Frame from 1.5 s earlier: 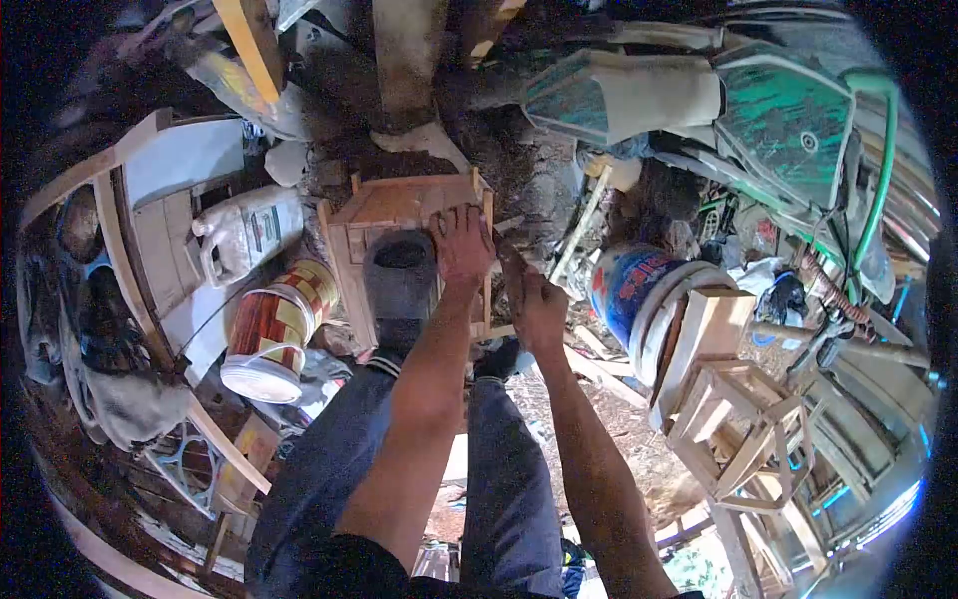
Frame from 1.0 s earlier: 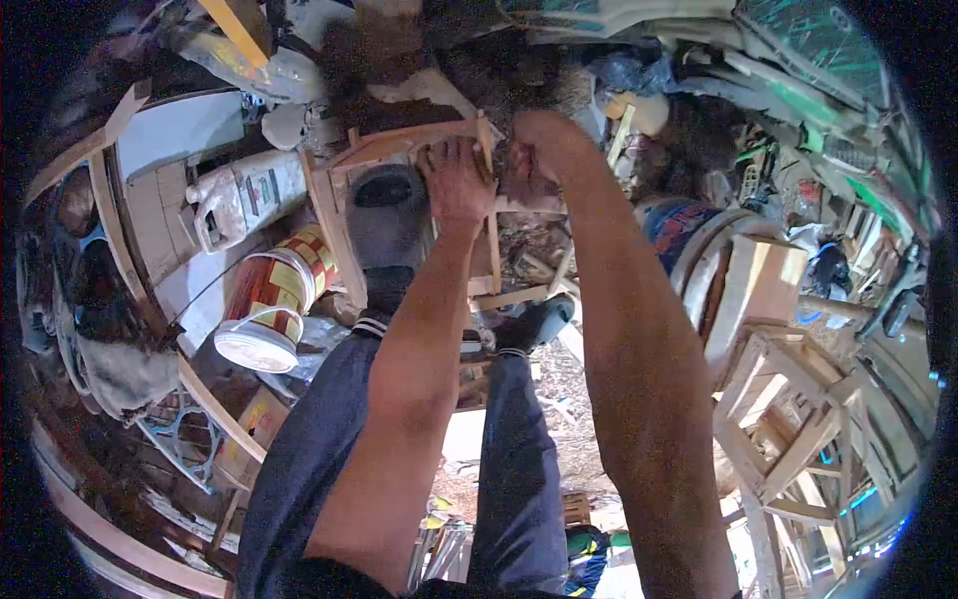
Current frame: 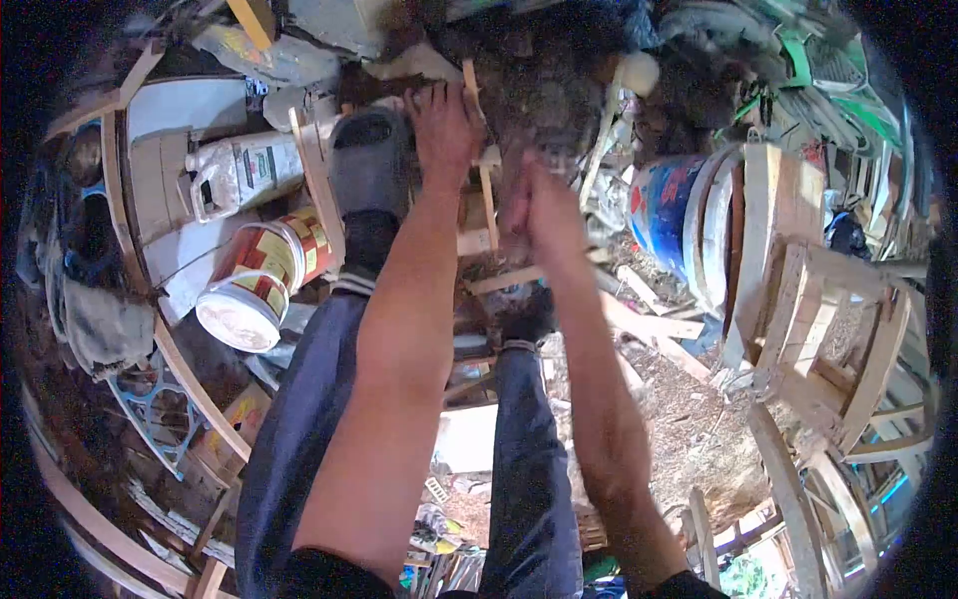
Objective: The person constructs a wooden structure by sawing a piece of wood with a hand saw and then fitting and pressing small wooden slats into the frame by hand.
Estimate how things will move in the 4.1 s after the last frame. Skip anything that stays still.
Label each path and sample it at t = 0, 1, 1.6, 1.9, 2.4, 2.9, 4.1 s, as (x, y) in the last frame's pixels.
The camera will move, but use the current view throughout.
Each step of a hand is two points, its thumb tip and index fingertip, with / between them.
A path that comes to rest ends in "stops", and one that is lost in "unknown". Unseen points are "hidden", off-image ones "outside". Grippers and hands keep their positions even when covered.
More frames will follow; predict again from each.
hand saw: (516, 172) (536, 128) (598, 205) (580, 224) (561, 136) (582, 167) (574, 145)
thin wooden slat: (455, 147) (458, 143) (466, 137) (462, 136) (466, 129) (451, 124) (442, 134)
left hand: (466, 94)/(457, 83) (494, 106)/(475, 71) (481, 78)/(454, 71) (480, 76)/(456, 73) (476, 77)/(453, 71) (471, 78)/(460, 83) (476, 75)/(456, 66)
right hand: (531, 166)/(523, 183) (560, 148)/(549, 168) (617, 255)/(600, 293) (616, 294)/(595, 347) (596, 201)/(594, 283) (604, 195)/(590, 226) (622, 194)/(609, 256)

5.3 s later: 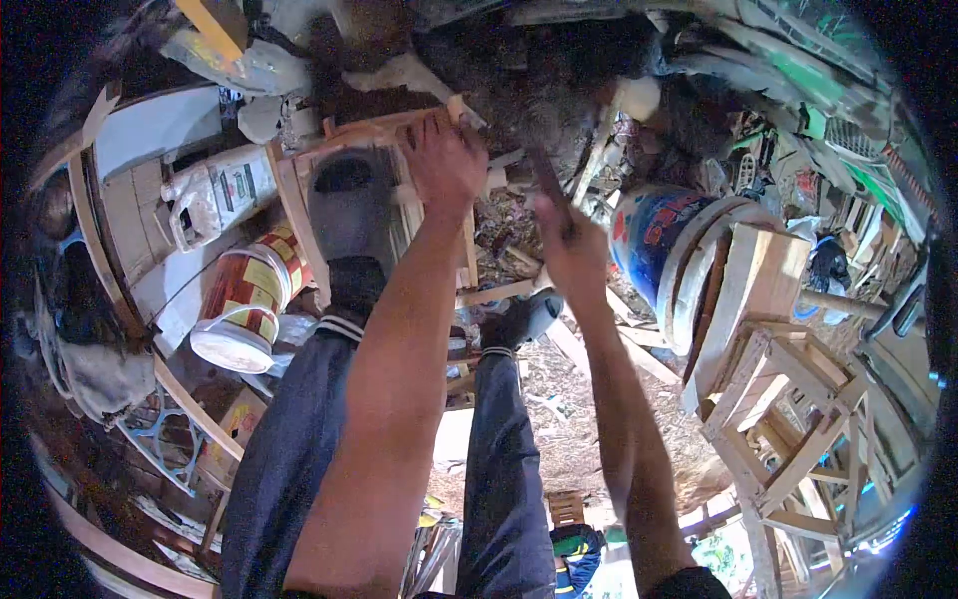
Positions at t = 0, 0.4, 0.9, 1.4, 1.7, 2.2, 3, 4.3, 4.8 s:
hand saw: (546, 180) (555, 148) stops
thin wooden slat: (419, 189) (408, 187) (415, 190) (471, 244) (463, 211) (488, 207) (463, 208) (438, 210) (442, 210)
left hand: (464, 124)/(443, 116) (475, 128)/(450, 117) (483, 147)/(466, 125) (522, 224)/(503, 194) (478, 155)/(464, 143) (463, 165)/(451, 125) (460, 226)/(425, 169) (439, 303)/(438, 253) (430, 302)/(440, 252)
right hand: (544, 205)/(548, 217) (542, 202)/(553, 168) (503, 200)/(509, 186) (533, 250)/(533, 238) (536, 232)/(548, 219) (503, 297)/(508, 274) (480, 307)/(495, 301) (451, 270)/(460, 239) (452, 273)/(462, 243)

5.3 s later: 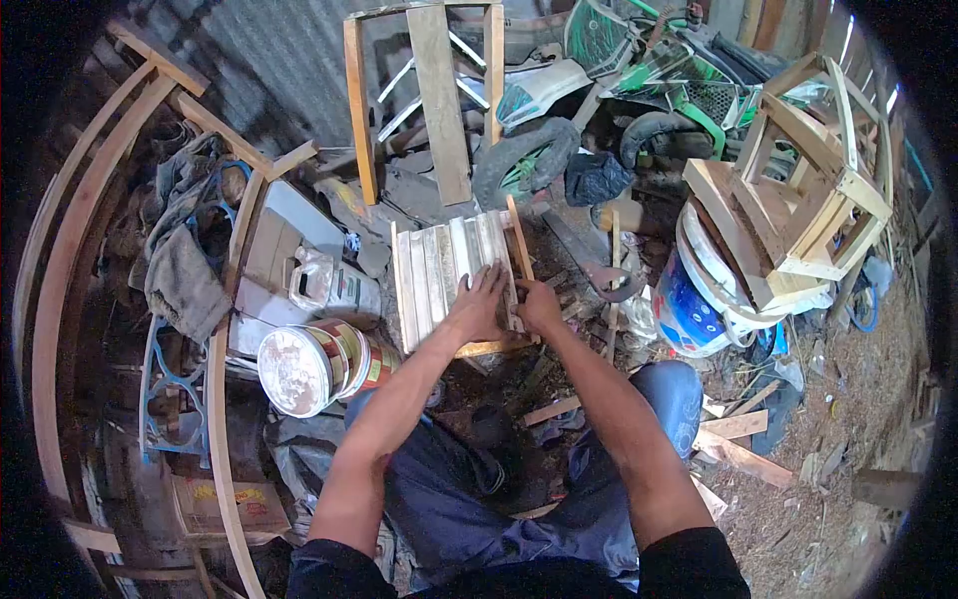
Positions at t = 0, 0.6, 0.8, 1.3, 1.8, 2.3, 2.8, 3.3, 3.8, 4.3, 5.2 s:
small hammer: hidden hidden hidden hidden hidden hidden hidden (582, 378) (443, 395) (430, 379) (417, 380)
left hand: (511, 339)/(503, 271) (513, 335)/(505, 275) (503, 334)/(505, 274) (508, 335)/(506, 275) (505, 339)/(501, 276) (569, 371)/(588, 347) (576, 363)/(582, 355) (565, 375)/(567, 371) (413, 400)/(410, 396) (427, 395)/(427, 389) (420, 393)/(417, 391)
right hand: (514, 310)/(518, 281) (518, 313)/(512, 278) (514, 315)/(512, 279) (513, 316)/(515, 286) (538, 309)/(536, 293) (646, 340)/(640, 337) (602, 379)/(599, 363) (600, 388)/(597, 367) (459, 407)/(460, 397) (437, 392)/(440, 379) (424, 391)/(426, 382)

